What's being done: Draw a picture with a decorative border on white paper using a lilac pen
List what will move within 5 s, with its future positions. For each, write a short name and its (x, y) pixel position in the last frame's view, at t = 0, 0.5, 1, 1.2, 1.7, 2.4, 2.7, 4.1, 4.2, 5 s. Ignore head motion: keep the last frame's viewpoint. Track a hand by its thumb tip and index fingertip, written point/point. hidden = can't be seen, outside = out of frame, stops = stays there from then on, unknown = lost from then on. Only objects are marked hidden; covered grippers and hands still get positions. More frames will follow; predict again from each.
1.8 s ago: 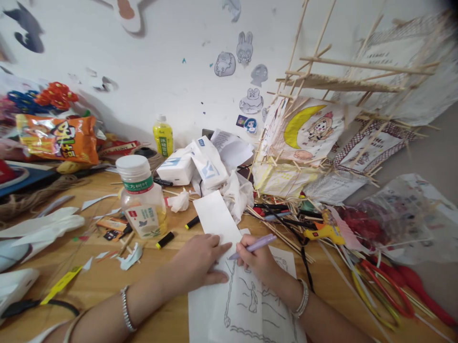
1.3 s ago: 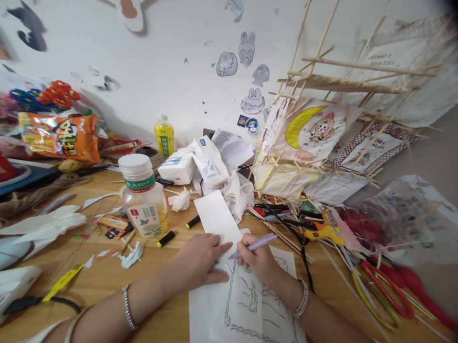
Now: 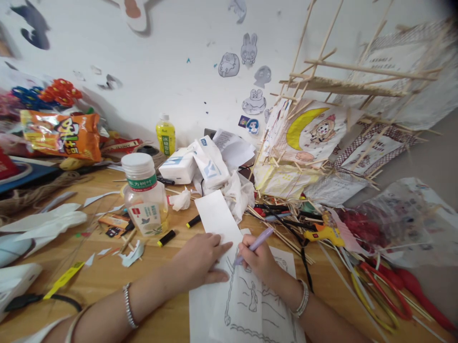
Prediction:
right hand: (237, 245)/(246, 258) (238, 239)/(245, 253) (236, 241)/(243, 254) (236, 240)/(243, 254) (236, 242)/(244, 254) (239, 242)/(245, 254) (239, 243)/(246, 255) (238, 237)/(243, 248) stops

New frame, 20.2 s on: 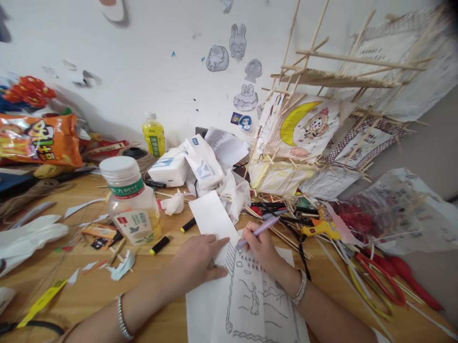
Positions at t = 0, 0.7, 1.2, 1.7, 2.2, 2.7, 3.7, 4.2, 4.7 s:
lilac pen: (258, 232) (253, 249) (246, 254) (249, 258) (257, 255) (281, 242) (264, 255) (253, 258) (251, 264)
thin white paper with bordered drawing: (259, 296) (259, 291) (259, 290) (258, 292) (260, 283) (266, 276) (261, 294) stops
left hand: (222, 270)/(228, 243) (218, 257)/(213, 265) (216, 250)/(211, 260) (214, 253)/(214, 252) (223, 264)/(223, 265) (212, 253)/(210, 261) (222, 266)/(224, 261) (218, 269)/(224, 264) (215, 272)/(226, 263)
right hand: (242, 230)/(247, 243) (241, 240)/(233, 240) (239, 251)/(230, 245) (241, 260)/(234, 250) (246, 241)/(242, 249) (264, 232)/(264, 231) (237, 258)/(232, 260) (230, 265)/(241, 273) (229, 267)/(241, 275)

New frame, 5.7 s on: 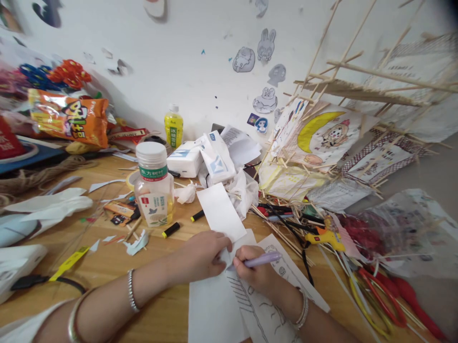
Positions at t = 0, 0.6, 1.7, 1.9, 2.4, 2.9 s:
lilac pen: (254, 262) (254, 260) (255, 262) (256, 261) (262, 247) (256, 258)
left hand: (219, 265)/(231, 256) (220, 264)/(230, 256) (220, 262)/(231, 256) (220, 261)/(231, 256) (217, 255)/(222, 257) unknown
right hand: (234, 261)/(246, 270) (235, 257)/(246, 268) (233, 260)/(245, 271) (234, 260)/(244, 271) (243, 244)/(249, 256) (235, 252)/(239, 260)

